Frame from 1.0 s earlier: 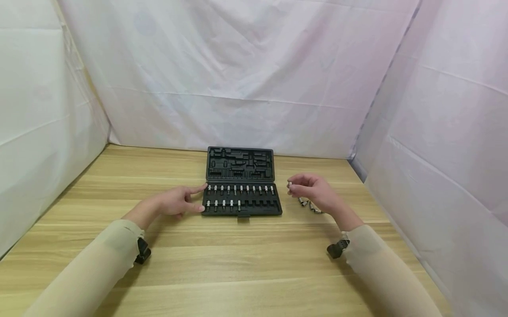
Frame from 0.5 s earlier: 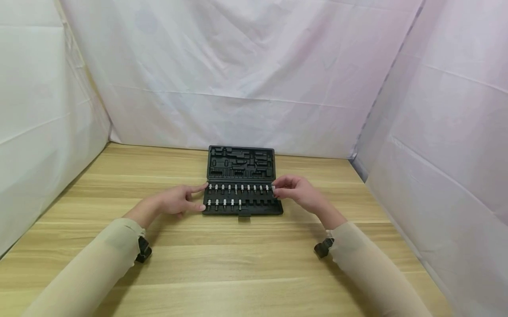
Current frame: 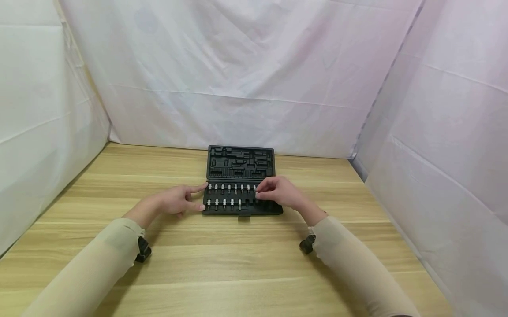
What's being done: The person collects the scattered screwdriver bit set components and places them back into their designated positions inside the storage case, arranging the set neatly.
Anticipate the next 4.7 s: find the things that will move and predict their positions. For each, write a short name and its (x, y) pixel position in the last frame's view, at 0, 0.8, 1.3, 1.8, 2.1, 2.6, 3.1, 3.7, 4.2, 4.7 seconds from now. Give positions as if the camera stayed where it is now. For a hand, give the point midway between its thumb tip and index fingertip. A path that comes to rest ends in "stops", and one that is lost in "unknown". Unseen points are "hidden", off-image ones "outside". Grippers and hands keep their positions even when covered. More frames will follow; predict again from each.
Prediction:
silver screwdriver bit socket: (256, 196) (248, 202) stops
right hand: (256, 196) (247, 202) (246, 200) (245, 200) (245, 200) (245, 200) (246, 200) (251, 193) (283, 186) (316, 204)

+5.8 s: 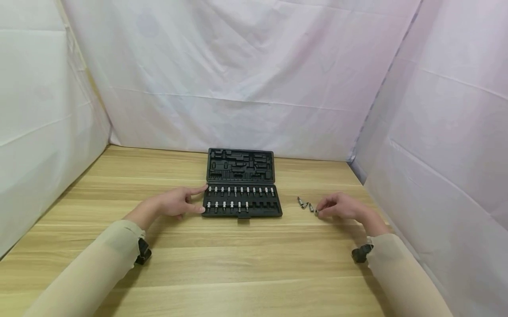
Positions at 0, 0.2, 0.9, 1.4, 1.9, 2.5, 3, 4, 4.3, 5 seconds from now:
silver screwdriver bit socket: (318, 211) (316, 207) (292, 196) (277, 195) (263, 196) (255, 202) (255, 205) stops
right hand: (320, 214) (318, 209) (292, 196) (277, 194) (263, 197) (255, 203) (255, 205) (250, 201) stops

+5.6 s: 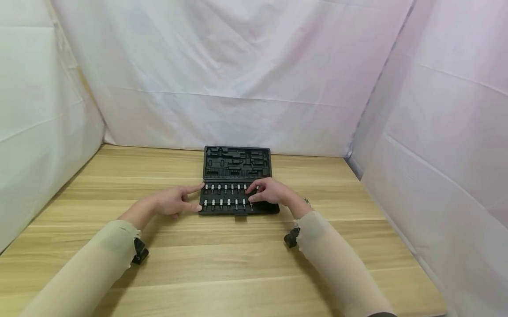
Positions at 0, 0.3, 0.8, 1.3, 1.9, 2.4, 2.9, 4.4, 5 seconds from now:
silver screwdriver bit socket: hidden hidden (308, 205) (308, 205) (310, 207) (306, 197) (293, 184) (259, 199) (258, 202)
right hand: (248, 197) (262, 184) (295, 190) (311, 206) (313, 209) (309, 198) (294, 183) (259, 200) (258, 203)

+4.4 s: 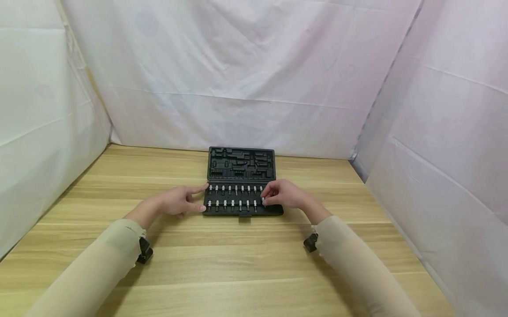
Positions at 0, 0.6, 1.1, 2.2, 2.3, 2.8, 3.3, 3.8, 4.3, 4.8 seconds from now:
right hand: (263, 202) (262, 204) (261, 200) (258, 200) (259, 200) (259, 200) (264, 197) (288, 194) (308, 205) (308, 208)

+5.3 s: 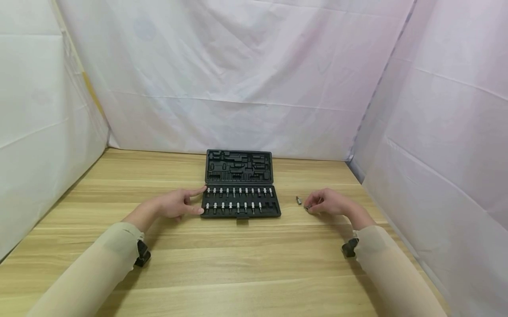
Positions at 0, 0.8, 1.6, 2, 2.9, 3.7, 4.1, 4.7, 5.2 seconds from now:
silver screwdriver bit socket: (308, 209) (293, 197) (279, 198) (279, 198) (269, 200) (268, 205) stops
right hand: (309, 211) (293, 197) (279, 198) (279, 197) (269, 202) (267, 206) (267, 205) (264, 202) (264, 202)

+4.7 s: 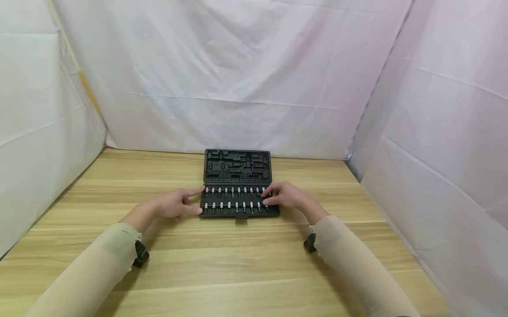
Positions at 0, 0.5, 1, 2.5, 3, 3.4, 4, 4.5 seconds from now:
right hand: (263, 201) (263, 201) (263, 201) (264, 201) (263, 201) (267, 198) (291, 189) (299, 199)

